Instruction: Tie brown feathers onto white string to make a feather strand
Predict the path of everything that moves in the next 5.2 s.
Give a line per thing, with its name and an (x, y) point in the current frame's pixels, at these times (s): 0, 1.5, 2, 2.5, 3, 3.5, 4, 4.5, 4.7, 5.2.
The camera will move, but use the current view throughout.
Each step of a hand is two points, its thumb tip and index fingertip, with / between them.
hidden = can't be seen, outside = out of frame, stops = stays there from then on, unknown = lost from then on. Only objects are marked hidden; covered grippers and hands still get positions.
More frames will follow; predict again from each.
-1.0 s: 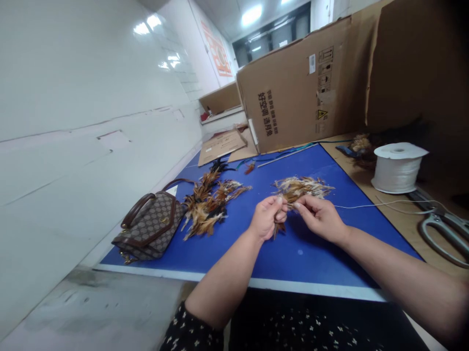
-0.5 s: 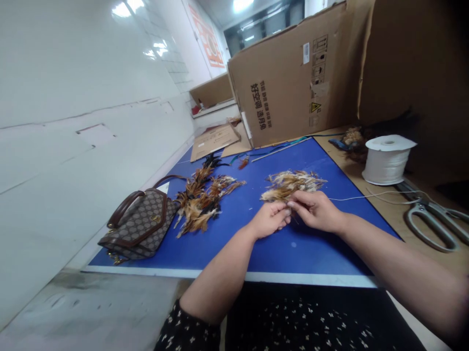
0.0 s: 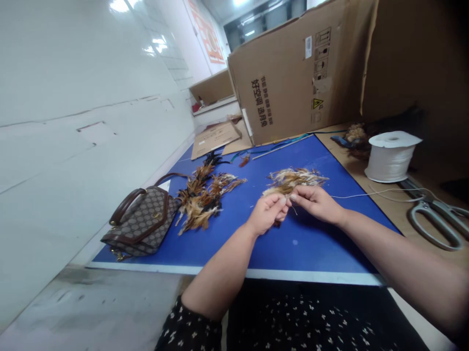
white string: (346, 197) (339, 197) (338, 197) (340, 197) (340, 196) (340, 196) (340, 210) (345, 211) stops
left hand: (288, 199)/(289, 205) (284, 192)/(281, 201) (284, 193)/(282, 199) (281, 190)/(278, 196) (280, 190)/(280, 194) (278, 189)/(277, 194) (273, 186)/(272, 188) (281, 190)/(281, 193) (283, 191)/(284, 194) (287, 200)/(286, 205)
right hand: (289, 196)/(295, 205) (288, 202)/(280, 188) (288, 201)/(292, 208) (289, 202)/(285, 200) (288, 204)/(290, 208) (287, 209)/(289, 213) (285, 214)/(286, 219) (286, 195)/(287, 195) (282, 200)/(286, 205) (287, 206)/(288, 207)

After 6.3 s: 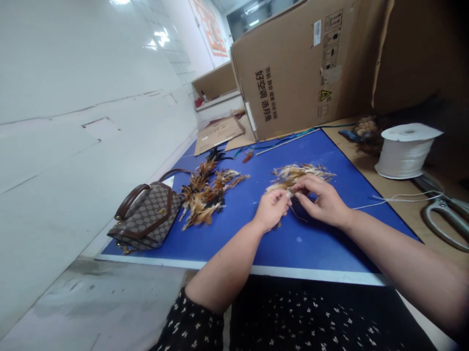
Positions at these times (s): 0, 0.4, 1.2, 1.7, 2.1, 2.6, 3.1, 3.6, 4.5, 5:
small bunch of brown feathers: (279, 216) (279, 220) (280, 220) (283, 221) (283, 225) (279, 218) (282, 214) stops
white string: (358, 208) (360, 207) (360, 207) (363, 208) (371, 205) (356, 207) (345, 209) (346, 210) (369, 208) (348, 209)
left hand: (296, 192)/(292, 199) (293, 190)/(287, 199) (299, 195)/(292, 203) (299, 198)/(297, 202) (303, 205)/(303, 210) (293, 191)/(289, 197) (294, 193)/(292, 199) (293, 194)/(292, 202) (294, 193)/(293, 200) (294, 192)/(293, 198)
right hand: (297, 194)/(293, 194) (295, 197)/(286, 193) (297, 194)/(298, 197) (297, 194)/(293, 188) (297, 193)/(304, 202) (291, 197)/(304, 206) (284, 198)/(304, 212) (286, 200)/(305, 212) (295, 193)/(302, 203) (288, 201)/(296, 212)

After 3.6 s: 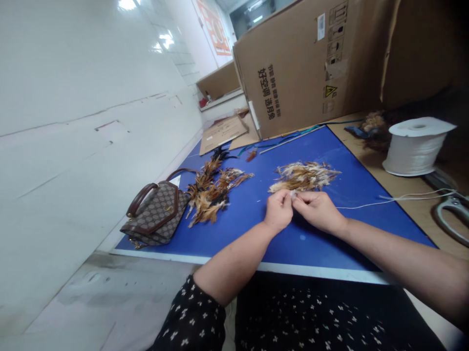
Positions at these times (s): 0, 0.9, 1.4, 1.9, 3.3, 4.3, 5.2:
small bunch of brown feathers: (287, 213) (287, 209) (287, 210) (287, 211) (286, 215) (285, 223) (290, 232)
white string: (350, 208) (374, 205) (353, 206) (349, 207) (362, 208) (385, 202) (374, 200)
left hand: (297, 192)/(296, 200) (298, 191)/(297, 198) (298, 190)/(297, 195) (295, 189)/(297, 196) (298, 190)/(291, 185) (304, 194)/(296, 202) (316, 215)/(310, 219)
right hand: (289, 198)/(308, 210) (298, 190)/(306, 201) (291, 199)/(299, 210) (291, 200)/(296, 211) (294, 196)/(302, 205) (300, 187)/(312, 196) (298, 187)/(301, 192)

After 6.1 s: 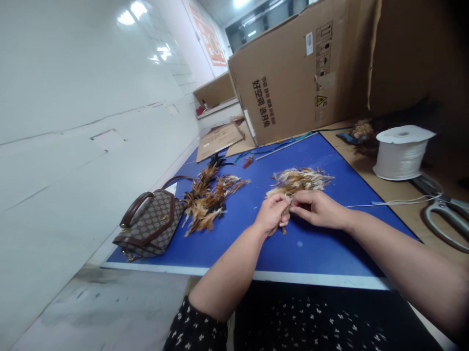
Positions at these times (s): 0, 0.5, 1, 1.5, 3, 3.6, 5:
small bunch of brown feathers: (282, 224) (283, 224) (283, 219) (283, 217) (283, 203) (283, 205) (282, 219)
left hand: (295, 197)/(288, 201) (295, 199)/(291, 203) (293, 197)/(291, 197) (295, 197)/(291, 199) (286, 198)/(284, 199) (285, 199)/(280, 200) (288, 192)/(284, 196)
right hand: (291, 209)/(296, 214) (294, 203)/(294, 202) (291, 198)/(293, 199) (292, 199)/(296, 201) (295, 202)/(298, 204) (290, 198)/(298, 201) (302, 185)/(306, 194)

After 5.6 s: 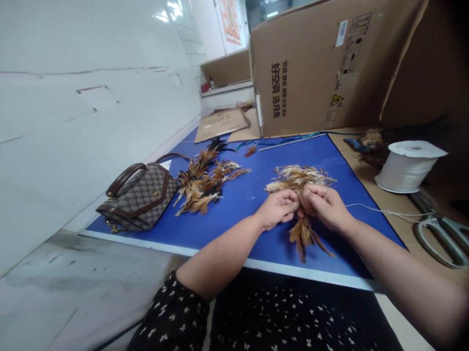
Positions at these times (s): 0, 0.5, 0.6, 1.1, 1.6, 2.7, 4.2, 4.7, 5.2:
small bunch of brown feathers: (305, 232) (298, 233) (298, 234) (298, 232) (297, 221) (295, 217) stops
left hand: (306, 203)/(295, 204) (298, 208)/(296, 207) (298, 208)/(297, 207) (301, 207)/(297, 205) (302, 201)/(296, 202) (293, 196)/(292, 198) (291, 192)/(286, 192) (289, 196)/(286, 193) (291, 200)/(295, 201)
right hand: (300, 190)/(314, 205) (289, 200)/(302, 208) (290, 201)/(301, 208) (289, 198)/(302, 206) (300, 188)/(302, 196) (298, 197)/(295, 194) (292, 200)/(292, 203) (292, 195)/(298, 201) (291, 195)/(298, 202)

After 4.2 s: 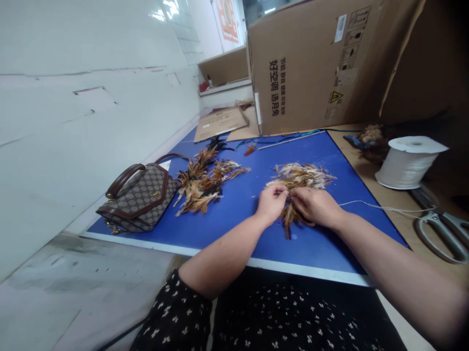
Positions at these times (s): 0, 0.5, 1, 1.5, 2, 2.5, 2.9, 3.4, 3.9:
left hand: (292, 190)/(286, 190) (289, 194)/(286, 191) (292, 198)/(295, 199) (290, 198)/(290, 202) (285, 199)/(283, 200) (284, 200)/(282, 201) (284, 197)/(282, 197) (289, 196)/(286, 195) (290, 203)/(291, 194)
right hand: (292, 199)/(293, 201) (292, 193)/(298, 199) (291, 193)/(298, 200) (291, 194)/(296, 200) (298, 196)/(302, 199) (303, 192)/(302, 195) (302, 193)/(304, 198) (300, 195)/(303, 200) (304, 191)/(301, 194)

